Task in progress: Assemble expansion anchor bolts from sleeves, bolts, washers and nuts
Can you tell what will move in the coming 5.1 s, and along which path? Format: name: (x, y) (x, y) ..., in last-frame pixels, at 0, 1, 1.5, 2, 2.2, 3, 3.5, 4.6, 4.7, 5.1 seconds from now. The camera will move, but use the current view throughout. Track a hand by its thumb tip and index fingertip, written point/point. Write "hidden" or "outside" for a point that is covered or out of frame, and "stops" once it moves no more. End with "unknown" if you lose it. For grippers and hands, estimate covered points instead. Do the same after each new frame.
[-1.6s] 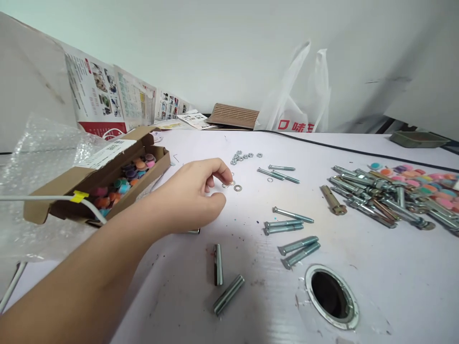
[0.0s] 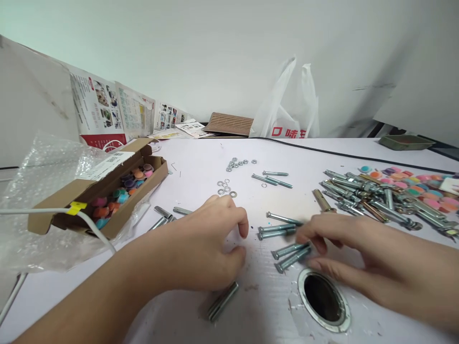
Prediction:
thick silver bolt: hidden (232, 196) (222, 185) (228, 190) (230, 186) (239, 188) (212, 172) (226, 183) (226, 184) (220, 180)
silver expansion sleeve: (223, 301) (223, 301) (230, 279) (252, 181) (254, 175) (242, 183) (213, 171) (226, 183) (226, 184) (220, 181)
flat metal washer: (233, 194) (233, 194) (233, 194) (233, 194) (233, 194) (233, 194) (233, 194) (228, 171) (227, 174) (220, 172)
left hand: (235, 249)/(242, 242) (240, 202)/(240, 208) (229, 186)/(233, 193) (227, 194)/(228, 206) (228, 192)/(229, 204) (245, 203)/(235, 165) (231, 183)/(229, 175) (232, 192)/(235, 191) (230, 193)/(234, 193) (231, 187)/(226, 172)

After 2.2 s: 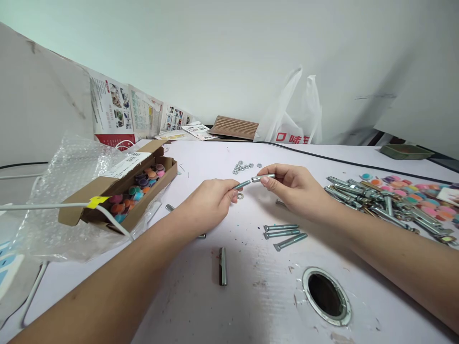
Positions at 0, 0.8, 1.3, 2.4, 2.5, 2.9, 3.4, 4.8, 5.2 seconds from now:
thick silver bolt: (240, 187) (249, 189) (223, 174) (235, 184) (235, 185) (229, 181) stops
silver expansion sleeve: (263, 178) (251, 184) (223, 173) (235, 184) (235, 185) (229, 182) stops
flat metal washer: (240, 196) (240, 196) (240, 196) (239, 173) (238, 175) (229, 173) stops
split lock washer: (270, 188) (270, 188) (270, 188) (270, 188) (270, 188) (270, 188) (268, 185) (230, 171) (231, 170)
left hand: (238, 192)/(238, 204) (255, 203)/(245, 167) (240, 185)/(238, 177) (241, 193)/(244, 192) (239, 193)/(242, 194) (240, 188)/(234, 174) (240, 189)/(237, 179) (239, 190)/(236, 180) (239, 190)/(236, 183)
right hand: (258, 179)/(255, 181) (245, 190)/(249, 197) (242, 183)/(239, 183) (238, 167)/(246, 182) (237, 169)/(247, 184) (251, 173)/(254, 175) (271, 192)/(266, 188) (238, 173)/(234, 173) (238, 174)/(232, 174)

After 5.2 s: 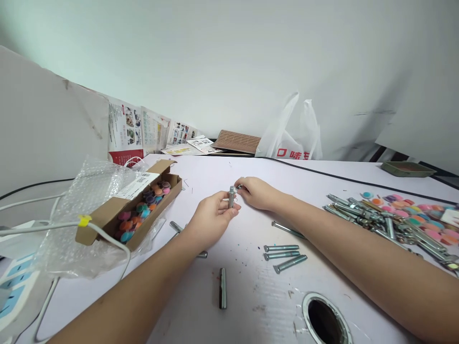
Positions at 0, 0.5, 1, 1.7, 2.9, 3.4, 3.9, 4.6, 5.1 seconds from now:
flat metal washer: (232, 193) (238, 195) (243, 191) (240, 197) (240, 194) (241, 196) (242, 196) (242, 197) hidden
split lock washer: (232, 191) (238, 193) (244, 190) (241, 196) (241, 194) (243, 196) (242, 195) (243, 197) hidden
small hex nut: (237, 187) (239, 184) (246, 187) (243, 197) (243, 194) (244, 198) (243, 197) (245, 197) hidden
left hand: (240, 209)/(238, 201) (244, 215)/(231, 221) (235, 204)/(228, 218) (227, 200)/(234, 201) (227, 199)/(233, 197) (227, 200)/(232, 197) (227, 200)/(232, 196) (227, 200)/(233, 196) (231, 201)/(237, 196)
right hand: (240, 191)/(234, 190) (239, 183)/(236, 185) (247, 187)/(238, 184) (243, 192)/(247, 206) (244, 189)/(247, 211) (242, 196)/(244, 205) (245, 193)/(244, 206) (259, 181)/(255, 219) (238, 202)/(237, 200)

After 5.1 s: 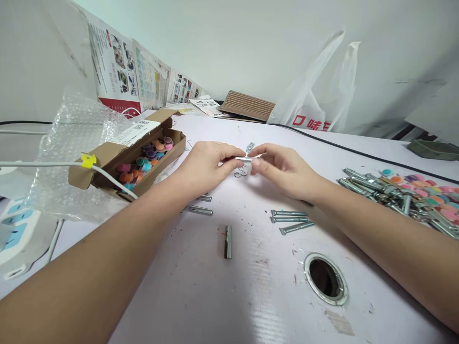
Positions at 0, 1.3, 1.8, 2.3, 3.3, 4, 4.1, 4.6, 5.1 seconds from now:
silver bolt: (290, 219) (290, 219) (289, 215) (271, 178) (254, 174) (247, 163) (245, 161) (233, 154) (226, 154)
silver expansion sleeve: (228, 242) (228, 242) (228, 242) (228, 242) (262, 147) (249, 159) (246, 161) (233, 156) (227, 155)
right hand: (251, 161)/(248, 162) (302, 206)/(299, 197) (287, 213)/(289, 217) (260, 184)/(262, 185) (264, 147)/(261, 148) (249, 161)/(247, 152) (245, 166)/(243, 161) (251, 160)/(248, 165) (245, 156)/(254, 166)

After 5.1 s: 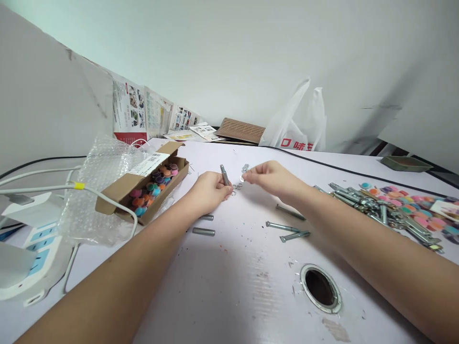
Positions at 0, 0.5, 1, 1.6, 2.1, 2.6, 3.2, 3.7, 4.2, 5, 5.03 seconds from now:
silver bolt: (225, 177) (237, 182) (232, 180) (230, 181) (232, 183) (232, 184) (233, 180) (237, 183) (240, 184) (242, 178) (242, 177)
silver expansion sleeve: (226, 178) (237, 183) (231, 182) (230, 183) (232, 184) (232, 185) (233, 182) (237, 184) (240, 184) (241, 179) (241, 178)
flat metal washer: (242, 178) (238, 170) (232, 176) (231, 177) (233, 179) (233, 180) (233, 174) (239, 177) (246, 181) (250, 176) (250, 175)
split lock washer: hidden hidden hidden (239, 183) (238, 166) (233, 178) (233, 173) (240, 176) (244, 176) (251, 176) (252, 175)
left hand: (235, 191)/(233, 192) (239, 194)/(231, 199) (236, 192)/(231, 197) (237, 193)/(227, 198) (236, 194)/(226, 198) (236, 194)/(230, 199) (236, 192)/(227, 200) (238, 192)/(228, 200) (234, 188)/(230, 199) (233, 184)/(231, 193) (233, 184)/(230, 192)
right hand: (241, 178)/(250, 186) (238, 168)/(250, 180) (239, 168)/(245, 179) (243, 186)/(239, 184) (237, 168)/(243, 178) (252, 164)/(253, 168) (249, 177)/(252, 179) (251, 177)/(253, 185) (246, 177)/(244, 182) (260, 165)/(252, 182) (260, 165)/(251, 179)

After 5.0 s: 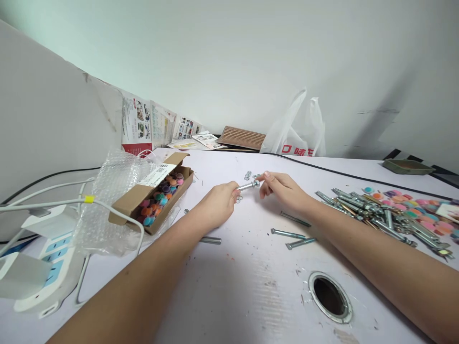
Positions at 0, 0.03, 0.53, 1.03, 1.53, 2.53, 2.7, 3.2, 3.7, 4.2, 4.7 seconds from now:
silver bolt: (247, 186) (246, 185) (242, 178) (244, 179) (242, 177) (375, 189) (368, 198) hidden hidden hidden hidden
silver expansion sleeve: (245, 186) (245, 186) (240, 178) (242, 179) (240, 178) (374, 189) (367, 198) hidden hidden hidden hidden
flat metal washer: (254, 183) (254, 182) (248, 175) (249, 176) (247, 175) hidden hidden hidden hidden hidden hidden
split lock washer: (255, 183) (256, 182) (250, 175) (251, 175) (249, 174) hidden hidden hidden hidden hidden hidden
small hex nut: (257, 183) (258, 180) (252, 174) (253, 174) (250, 174) hidden hidden hidden hidden hidden hidden
thin silver bolt: hidden hidden hidden hidden hidden (292, 193) (292, 193) (292, 193) (255, 177) (208, 157) (226, 180)
slim silver expansion sleeve: hidden hidden hidden hidden hidden hidden hidden hidden (210, 217) (210, 217) (255, 193)
left hand: (238, 192)/(236, 200) (238, 191)/(235, 200) (234, 185)/(232, 194) (235, 184)/(232, 194) (233, 183)/(231, 193) (252, 200)/(249, 193) (251, 198)/(247, 193) (247, 199)/(242, 192) (231, 190)/(230, 180) (217, 161)/(218, 167) (234, 179)/(238, 181)
right hand: (264, 173)/(256, 189) (264, 174)/(255, 187) (263, 173)/(266, 202) (276, 160)/(265, 182) (270, 164)/(256, 182) (369, 190)/(382, 199) (372, 198)/(383, 205) (307, 198)/(310, 196) unknown

